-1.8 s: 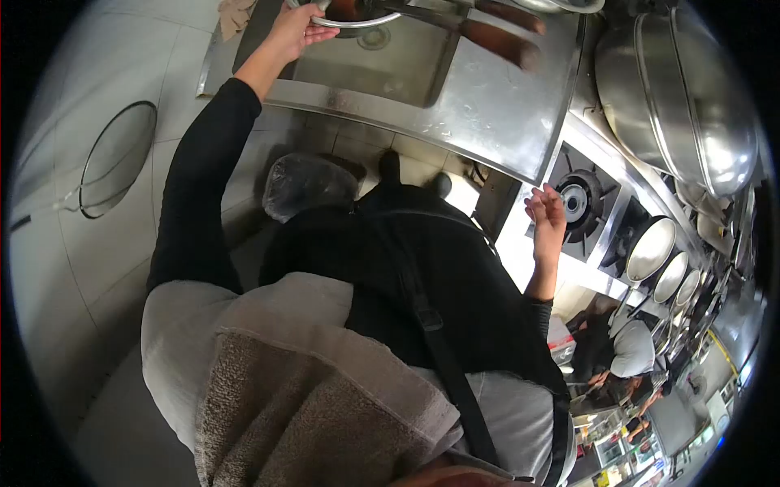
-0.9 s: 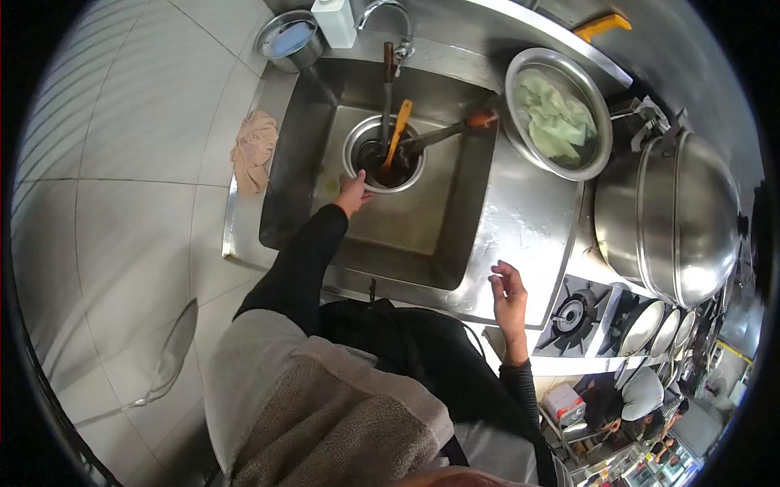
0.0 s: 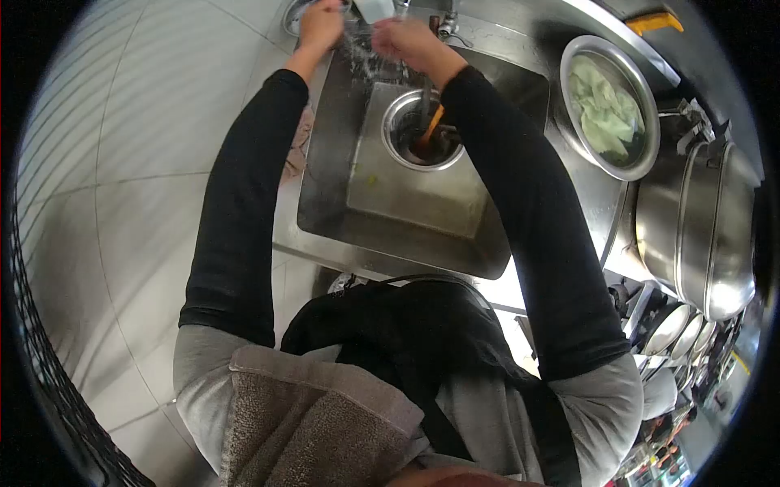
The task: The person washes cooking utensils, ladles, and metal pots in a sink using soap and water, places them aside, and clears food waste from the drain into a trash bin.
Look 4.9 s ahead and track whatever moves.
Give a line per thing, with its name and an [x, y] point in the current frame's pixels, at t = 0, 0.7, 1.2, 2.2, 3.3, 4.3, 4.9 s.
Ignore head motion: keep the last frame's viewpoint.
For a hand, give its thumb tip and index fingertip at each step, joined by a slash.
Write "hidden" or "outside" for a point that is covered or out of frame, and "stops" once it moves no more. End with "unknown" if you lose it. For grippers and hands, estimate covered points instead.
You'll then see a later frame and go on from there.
orange wooden spoon: [431, 127] [431, 127] [431, 127] [440, 146] [403, 195] stops
steel ladle with dark handle: hidden hidden hidden hidden [434, 121] hidden [432, 154]
light blue sponge: hidden outside [475, 134] [490, 164] [453, 101] [482, 190] [508, 148]
left hand: [335, 6]/[337, 7] outside [468, 40]/[460, 52] [413, 138]/[409, 129] [438, 154]/[423, 131] [414, 144]/[421, 138] [401, 167]/[370, 175]
right hand: [374, 29]/[369, 28] [362, 17]/[361, 23] [468, 122]/[479, 114] [476, 168]/[487, 163] [442, 119]/[456, 102] [480, 205]/[486, 199] [494, 147]/[506, 136]

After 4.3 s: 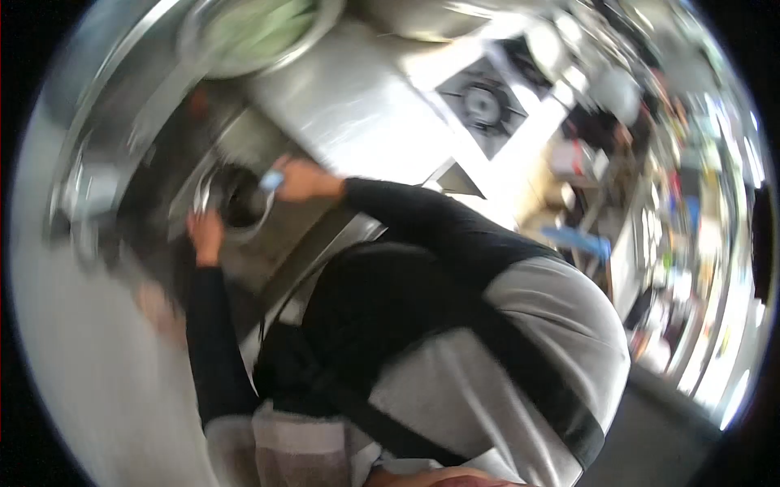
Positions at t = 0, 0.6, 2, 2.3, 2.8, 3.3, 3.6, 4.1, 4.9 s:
steel ladle with dark handle: hidden [204, 222] [166, 226] [148, 279] [114, 250] [149, 244] [177, 264] hidden hidden
light blue sponge: [271, 181] [224, 149] [196, 234] [185, 281] [179, 200] [214, 225] [265, 230] [277, 179] [307, 178]
left hand: [215, 216]/[215, 206] [197, 256]/[200, 281] [177, 239]/[152, 240] [177, 274]/[170, 276] [119, 283]/[138, 249] [101, 286]/[103, 267] [123, 308]/[124, 293] [200, 247]/[205, 239] [221, 201]/[220, 188]
right hand: [280, 191]/[283, 180] [214, 164]/[219, 143] [171, 185]/[159, 220] [173, 280]/[163, 271] [184, 222]/[164, 198] [226, 241]/[206, 227] [274, 225]/[257, 221] [274, 192]/[268, 172] [301, 188]/[296, 168]

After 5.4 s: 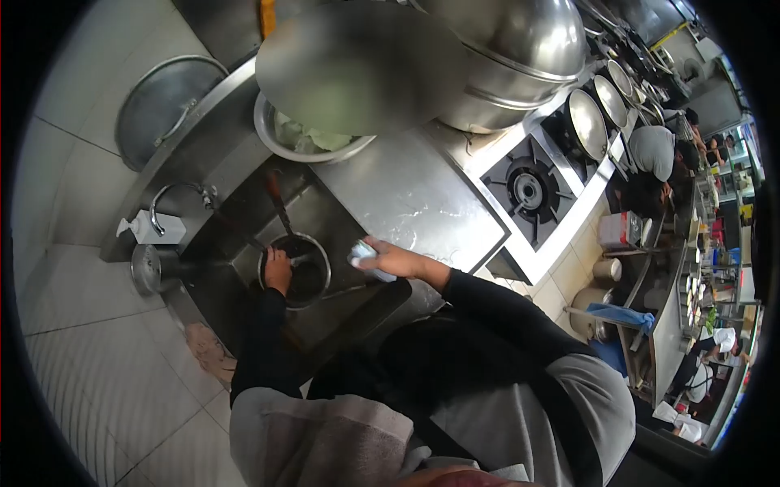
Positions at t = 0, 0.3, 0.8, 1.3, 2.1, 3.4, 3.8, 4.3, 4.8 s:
steel ladle with dark handle: [250, 236] [278, 284] [274, 341] [268, 339] [208, 279] [247, 336] [291, 321] [327, 321] [327, 321]
steel wok spatula with reddish wooden handle: [284, 217] [284, 217] [284, 217] [284, 217] [284, 217] [284, 217] [277, 246] [328, 282] [324, 314]
light blue sponge: [367, 258] [368, 264] [273, 203] [263, 255] [239, 267] [300, 262] [277, 232] [322, 279] [330, 303]
left hand: [287, 265]/[285, 256] [286, 286]/[282, 285] [282, 329]/[275, 332] [273, 321]/[268, 337] [183, 299]/[203, 282] [215, 344]/[215, 339] [250, 338]/[258, 332] [310, 295]/[330, 294] [324, 303]/[331, 301]
right hand: [357, 264]/[357, 246] [361, 265]/[357, 251] [271, 214]/[265, 198] [259, 270]/[265, 254] [213, 247]/[196, 260] [316, 268]/[311, 259] [269, 227]/[278, 222] [342, 283]/[332, 277] [321, 313]/[321, 316]

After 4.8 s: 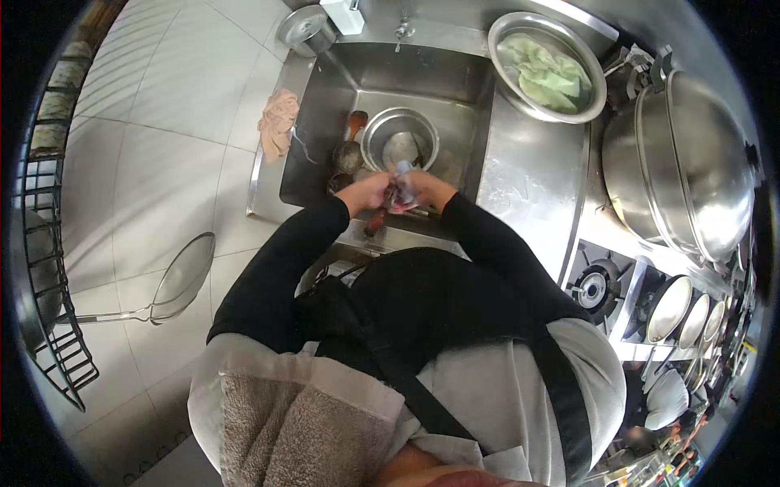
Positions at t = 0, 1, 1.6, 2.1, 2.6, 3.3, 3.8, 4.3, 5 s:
small steel pot: [400, 141] [400, 141] [400, 141] [400, 141] [400, 141] [400, 141] [405, 135] [395, 151] [376, 141]
steel wok spatula with reddish wooden handle: [392, 183] [359, 151] [372, 170] [343, 124] [318, 96] [355, 179] [386, 192] stops
light blue sponge: [403, 183] [423, 98] [436, 85] [382, 90] [344, 89] [445, 177] [466, 176] [393, 118] [409, 88]
left hand: [399, 178]/[404, 183] [316, 190]/[300, 198] [331, 191]/[331, 215] [336, 169]/[335, 182] [293, 30]/[284, 49] [329, 170]/[330, 175] [389, 165]/[388, 165] [380, 99]/[366, 114] [321, 85]/[331, 107]
right hand: [390, 181]/[386, 184] [405, 107]/[415, 96] [429, 80]/[438, 79] [401, 57]/[383, 58] [332, 98]/[327, 94] [434, 169]/[440, 167] [472, 166]/[474, 160] [390, 113]/[405, 109] [390, 103]/[392, 78]

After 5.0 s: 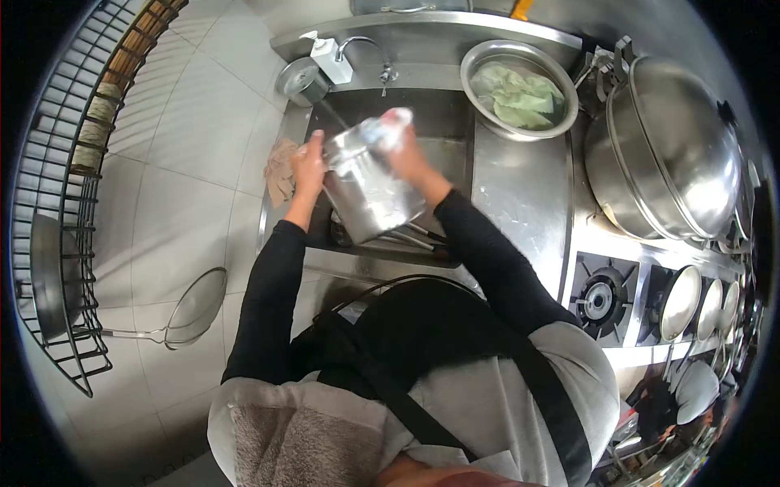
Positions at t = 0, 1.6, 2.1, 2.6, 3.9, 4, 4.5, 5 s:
small steel pot: [369, 180] [359, 143] [357, 156] [354, 163] [386, 177] [382, 187] [372, 182] [386, 151]
light blue sponge: [390, 129] [409, 183] [409, 142] [398, 158] [425, 197] [428, 204] [412, 160] [379, 122]
left hand: [315, 133]/[326, 152] [301, 156]/[316, 154] [301, 144]/[312, 154] [300, 147]/[308, 156] [398, 207]/[389, 201] [391, 221]/[387, 206] [341, 186]/[334, 187] [342, 171]/[337, 167]
right hand: [375, 144]/[375, 121] [413, 175]/[407, 165] [394, 143]/[408, 131] [383, 172]/[380, 146] [410, 177]/[417, 188] [414, 194]/[417, 197] [403, 157]/[406, 158] [357, 131]/[362, 135]

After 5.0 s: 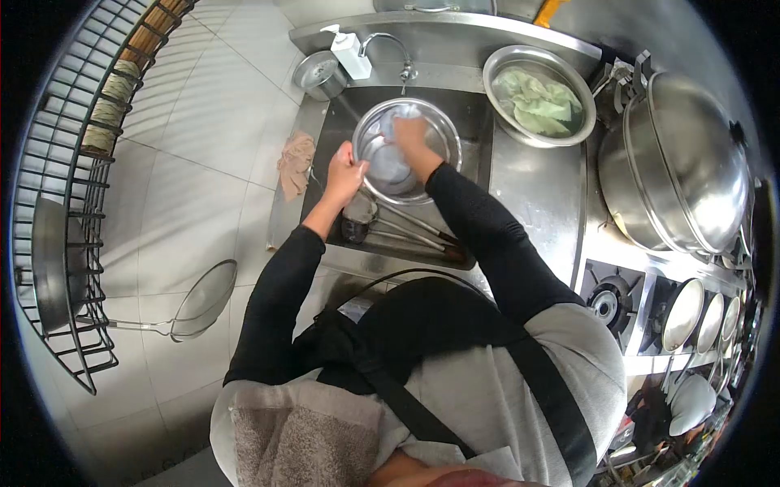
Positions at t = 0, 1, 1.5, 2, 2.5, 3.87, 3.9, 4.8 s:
small steel pot: [406, 150] [433, 174] [431, 159] [424, 152] [420, 153] [375, 163] [371, 158] [402, 161]
light blue sponge: [400, 121] [387, 146] [381, 159] [383, 132] [427, 123] [450, 99] [449, 108] [464, 201]
left hand: [362, 168]/[357, 163] [384, 164]/[379, 163] [376, 159]/[369, 161] [367, 146]/[360, 152] [374, 156]/[365, 163] [327, 170]/[328, 160] [323, 172]/[322, 160] [384, 180]/[376, 175]
right hand: [377, 127]/[381, 132] [393, 172]/[393, 168] [393, 150]/[390, 144] [366, 150]/[365, 143] [388, 139]/[387, 138] [442, 113]/[437, 98] [444, 104]/[442, 91] [462, 193]/[464, 197]

